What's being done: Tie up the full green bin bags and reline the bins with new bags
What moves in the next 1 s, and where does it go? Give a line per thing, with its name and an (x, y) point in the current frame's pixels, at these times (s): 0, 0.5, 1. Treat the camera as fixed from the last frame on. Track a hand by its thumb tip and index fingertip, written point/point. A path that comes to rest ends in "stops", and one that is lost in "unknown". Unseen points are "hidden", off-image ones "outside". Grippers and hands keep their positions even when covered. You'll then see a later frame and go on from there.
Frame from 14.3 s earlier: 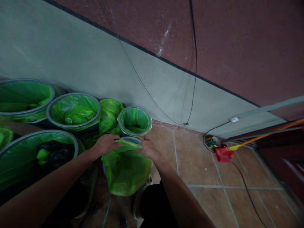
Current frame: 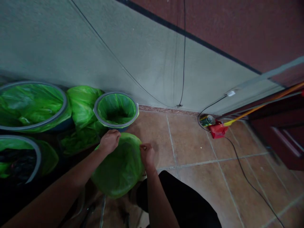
left hand: (118, 137)/(120, 138) (116, 141)/(119, 141) (125, 138)/(126, 136)
right hand: (142, 148)/(140, 146) (142, 145)/(141, 145) (135, 144)/(134, 142)

